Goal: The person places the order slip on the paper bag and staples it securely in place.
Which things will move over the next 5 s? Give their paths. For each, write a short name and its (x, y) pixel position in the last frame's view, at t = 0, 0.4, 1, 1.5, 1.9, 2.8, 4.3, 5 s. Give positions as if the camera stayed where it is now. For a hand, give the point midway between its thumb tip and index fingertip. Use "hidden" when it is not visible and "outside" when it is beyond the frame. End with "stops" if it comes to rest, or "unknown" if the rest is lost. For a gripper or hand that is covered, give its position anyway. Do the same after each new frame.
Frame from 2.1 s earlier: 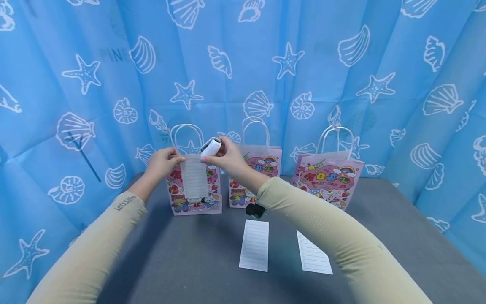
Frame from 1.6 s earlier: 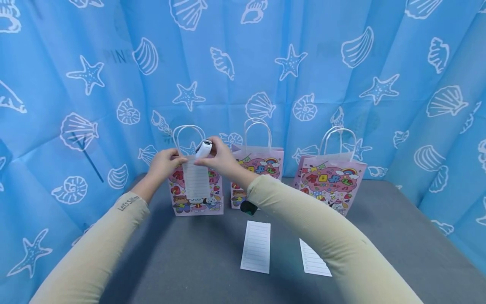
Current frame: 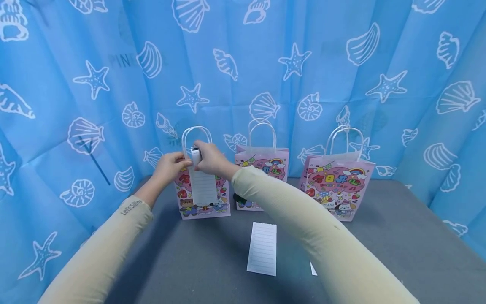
small white stapler: (195, 156) (202, 140) (264, 138) (303, 149) (323, 154) (355, 171) (379, 207) (378, 221)
left hand: (195, 162) (195, 162) (197, 158) (181, 156) (176, 170) (182, 186) (200, 206) (205, 212)
right hand: (197, 161) (203, 144) (262, 137) (300, 148) (319, 153) (351, 167) (386, 198) (381, 214)

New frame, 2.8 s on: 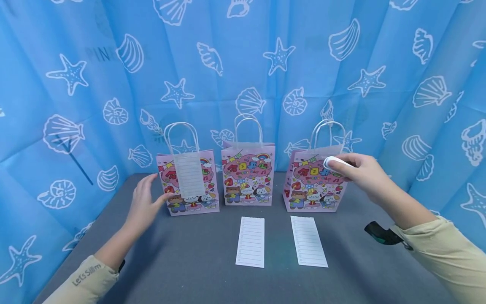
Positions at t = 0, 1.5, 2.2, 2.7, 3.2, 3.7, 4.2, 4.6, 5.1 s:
small white stapler: (336, 165) (360, 198) (358, 211) (360, 221) (360, 225) stops
left hand: (168, 184) (187, 203) (193, 209) (197, 213) (202, 217) (208, 221) (216, 228) (222, 231) (225, 232)
right hand: (334, 160) (366, 189) (362, 205) (365, 213) (366, 217) (366, 218) (373, 215) unknown

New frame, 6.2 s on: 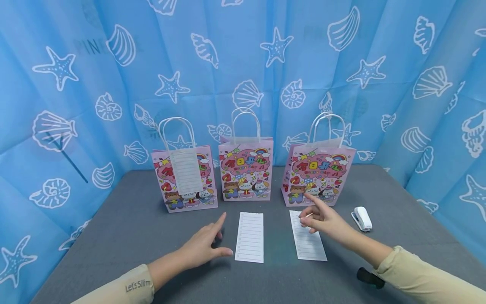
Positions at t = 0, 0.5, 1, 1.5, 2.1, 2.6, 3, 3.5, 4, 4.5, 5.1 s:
white lined order slip: (250, 236) (250, 236) (250, 236) (250, 236) (250, 236) (250, 237) (249, 238) (249, 236) (251, 220) (251, 215) (254, 201)
left hand: (235, 232) (238, 232) (240, 231) (244, 234) (247, 233) (247, 236) (245, 232) (246, 232) (247, 224) (250, 218) (250, 203)
right hand: (308, 205) (296, 214) (282, 224) (272, 228) (264, 230) (264, 235) (262, 236) (263, 230) (269, 204) (269, 196) (271, 183)

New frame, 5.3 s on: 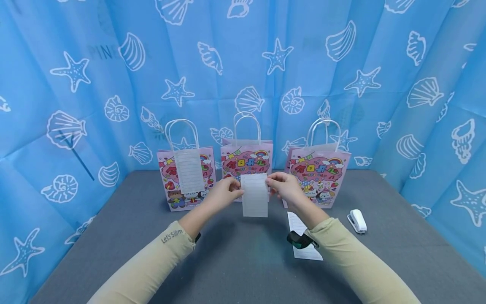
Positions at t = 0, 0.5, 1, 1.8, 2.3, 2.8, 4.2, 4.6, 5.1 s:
white lined order slip: (254, 195) (253, 187) (253, 177) (249, 168) stops
left hand: (247, 189) (241, 158) (238, 145) (246, 143) (246, 148) stops
right hand: (271, 180) (270, 170) (270, 162) (266, 154) (267, 146) (266, 145) (307, 147) (325, 152) (340, 157)

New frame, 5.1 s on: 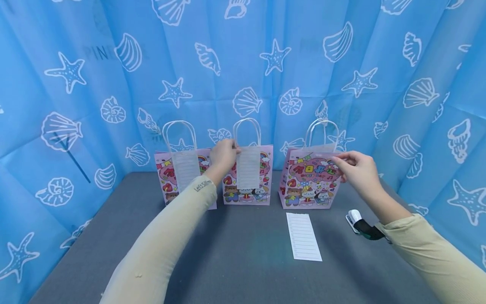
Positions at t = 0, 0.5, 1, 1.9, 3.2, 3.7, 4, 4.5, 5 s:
small white stapler: (355, 221) (355, 221) (355, 221) (355, 221) (354, 221) (352, 220) (351, 220) (349, 215) (346, 209)
right hand: (339, 158) (348, 165) (354, 173) (359, 191) (362, 213) (361, 216) (358, 216) (356, 210) (351, 204)

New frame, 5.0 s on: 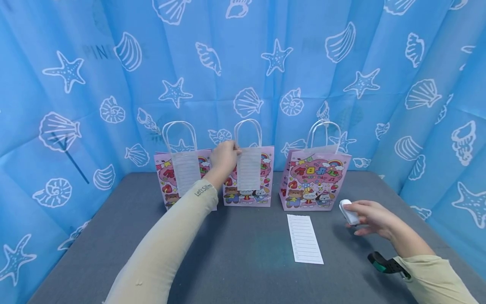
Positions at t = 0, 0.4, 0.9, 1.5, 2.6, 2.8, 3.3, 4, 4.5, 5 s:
small white stapler: (349, 212) (341, 210) (338, 203) (333, 195) (325, 186) (323, 188) (313, 184) (298, 171) (290, 164) (283, 160)
right hand: (353, 206) (344, 203) (338, 197) (329, 193) (326, 178) (326, 177) (315, 181) (299, 172) (291, 165) (284, 161)

